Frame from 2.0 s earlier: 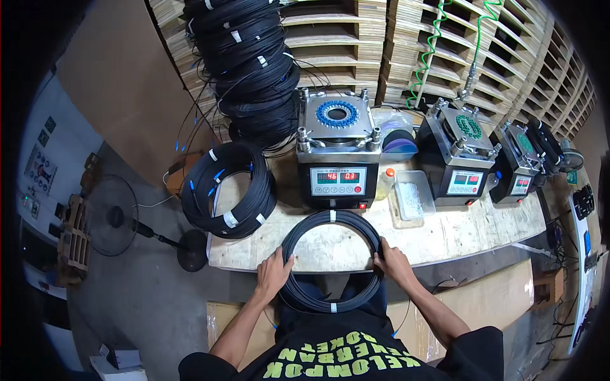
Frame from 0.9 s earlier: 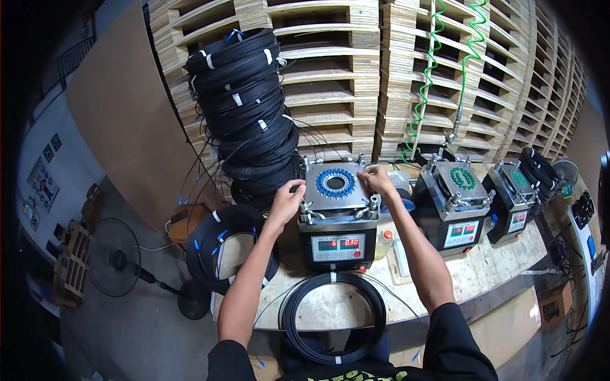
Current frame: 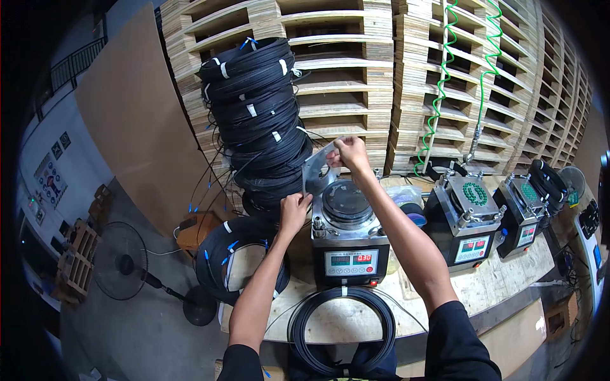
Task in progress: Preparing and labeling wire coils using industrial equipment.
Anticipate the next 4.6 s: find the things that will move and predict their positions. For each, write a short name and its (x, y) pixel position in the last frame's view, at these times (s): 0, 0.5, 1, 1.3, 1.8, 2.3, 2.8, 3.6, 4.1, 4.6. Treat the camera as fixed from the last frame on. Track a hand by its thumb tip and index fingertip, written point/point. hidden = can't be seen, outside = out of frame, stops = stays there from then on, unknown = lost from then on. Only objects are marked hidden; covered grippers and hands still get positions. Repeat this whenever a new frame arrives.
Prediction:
air blow gun on green hose: (469, 156) (469, 156) (469, 156) (469, 156) (474, 157) (453, 146) (374, 186) (361, 188) (339, 169) (362, 156)
left hand: (311, 195)/(307, 198) (308, 193)/(307, 197) (308, 184)/(299, 180) (312, 191)/(301, 179) (304, 197)/(294, 179) (308, 196)/(297, 179) (314, 194)/(303, 183) (310, 194)/(300, 179) (308, 193)/(288, 174) (313, 193)/(300, 175)
right hand: (335, 139)/(333, 144) (369, 179)/(365, 179) (371, 179)/(366, 180) (409, 166)/(402, 162) (470, 156)/(479, 145) (445, 148)/(445, 137) (363, 187)/(363, 180) (356, 188)/(355, 181) (336, 165)/(337, 159) (357, 151)/(357, 146)

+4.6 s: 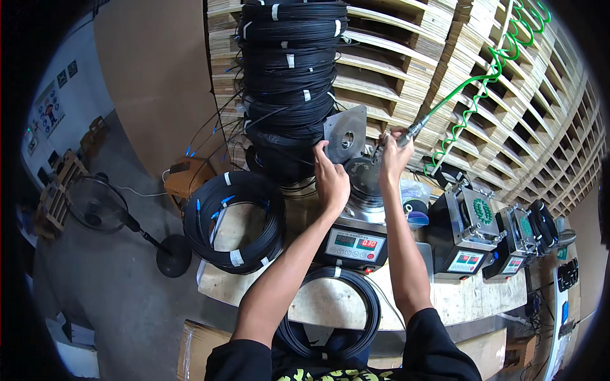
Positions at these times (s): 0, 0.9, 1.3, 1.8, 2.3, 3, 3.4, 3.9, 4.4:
air blow gun on green hose: (399, 142) (441, 197) (445, 203) (442, 200) (422, 181) (410, 182) (434, 173) (442, 199) (447, 200)
dark round polishing pad: (363, 175) (372, 183) (367, 183) (367, 180) (343, 138) (343, 140) (359, 149) (367, 180) (368, 180)
left hand: (333, 165)/(325, 142) (367, 195)/(373, 185) (360, 198)/(371, 185) (363, 191)/(374, 187) (353, 169)/(364, 146) (347, 157)/(351, 136) (350, 161)/(357, 143) (356, 197)/(368, 189) (365, 193)/(370, 188)
right hand: (389, 136)/(391, 131) (427, 187)/(427, 180) (425, 196)/(426, 187) (422, 191)/(422, 183) (399, 180)/(401, 174) (388, 180)/(389, 172) (414, 162)/(418, 156) (423, 194)/(423, 184) (426, 195)/(427, 183)

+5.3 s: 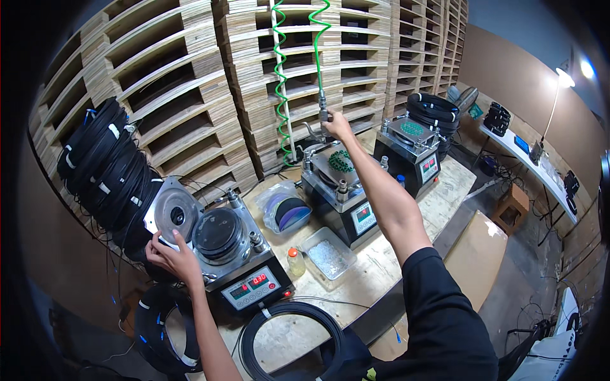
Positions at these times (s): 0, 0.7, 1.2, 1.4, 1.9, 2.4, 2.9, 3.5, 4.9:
square metal polishing fixture plate with blue ring: (174, 214) (174, 212) (173, 216) (172, 217) (170, 219) (168, 219) (168, 220) (173, 216) (185, 220)
air blow gun on green hose: (324, 120) (316, 129) stops
small bottle with orange cap: (295, 263) (295, 263) (293, 248) (267, 212) (222, 221) (200, 217) (213, 233) (291, 246) (295, 264)
left hand: (174, 233)/(158, 232) (183, 231)/(164, 230) (183, 237)/(164, 237) (185, 237)/(166, 237) (188, 237)/(171, 236) (190, 239)/(173, 236) (187, 240)/(169, 238) (186, 239)/(167, 237) (191, 242)/(189, 239)
right hand: (321, 124)/(324, 112) (316, 236)/(305, 227) (292, 255)/(294, 233) (269, 220)/(270, 195) (242, 212)/(220, 211) (208, 204)/(200, 206) (235, 228)/(214, 220) (293, 256)/(291, 234) (184, 182)/(196, 183)

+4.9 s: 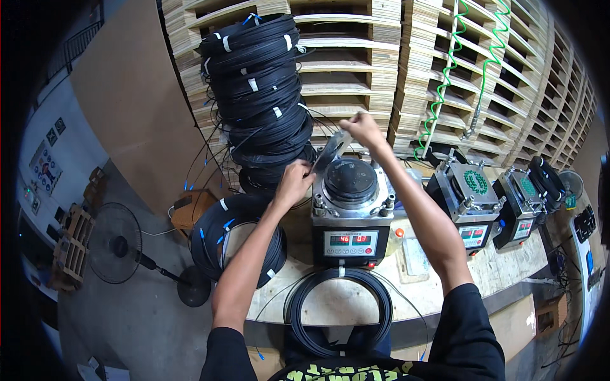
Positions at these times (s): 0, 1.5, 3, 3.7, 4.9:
square metal polishing fixture plate with blue ring: (329, 152) (348, 178) stops
left hand: (315, 174)/(313, 171) (320, 181)/(301, 168) (287, 287)/(290, 284) (277, 330)/(278, 323) (357, 317)/(348, 303)
right hand: (341, 120)/(350, 127) (374, 178)/(375, 169) (398, 288)/(396, 282) (420, 346)/(418, 342) (354, 297)/(347, 292)

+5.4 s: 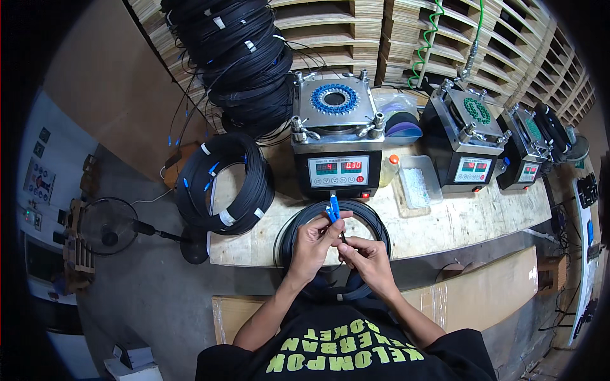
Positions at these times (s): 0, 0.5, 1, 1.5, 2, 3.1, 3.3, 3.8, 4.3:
black cable coil with blue connectors: (335, 250) (335, 247) (335, 248) (345, 247) (350, 248) (334, 249) stops
left hand: (342, 224)/(348, 213) (334, 218)/(346, 211) (337, 224)/(346, 224) (350, 243)/(354, 246) (356, 247)/(362, 250) (354, 240)/(363, 241) (354, 238)/(364, 239) (356, 239)/(364, 242) (356, 239)/(363, 244)
right hand: (341, 246)/(335, 253) (340, 252)/(333, 249) (339, 258)/(336, 259) (417, 194)/(414, 187) (412, 195)/(412, 193) (376, 206)/(372, 197) (366, 220)/(362, 213) (366, 226)/(362, 218) (364, 229)/(358, 221)

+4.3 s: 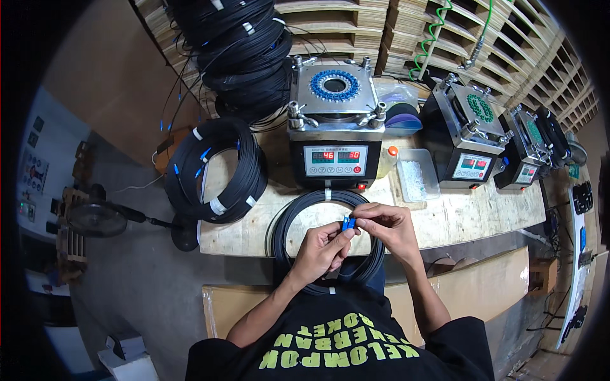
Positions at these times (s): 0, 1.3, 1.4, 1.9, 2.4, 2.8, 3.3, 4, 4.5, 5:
black cable coil with blue connectors: (328, 241) (345, 238) (345, 238) (329, 240) stops
left hand: (352, 232)/(359, 237) (345, 239)/(349, 242) (346, 238)/(351, 243) (348, 233)/(354, 238) (345, 235)/(352, 239) (344, 234)/(352, 241) (345, 234)/(353, 239) (343, 230)/(351, 234) (343, 229)/(349, 238) (340, 225)/(347, 234)
right hand: (361, 222)/(354, 213) (415, 181)/(416, 178) (413, 180)/(413, 176) (352, 213)/(349, 207) (347, 217)/(343, 213) (349, 221)/(342, 213) (348, 221)/(342, 213) (353, 219)/(344, 207) (347, 225)/(337, 210) (344, 224)/(336, 205)

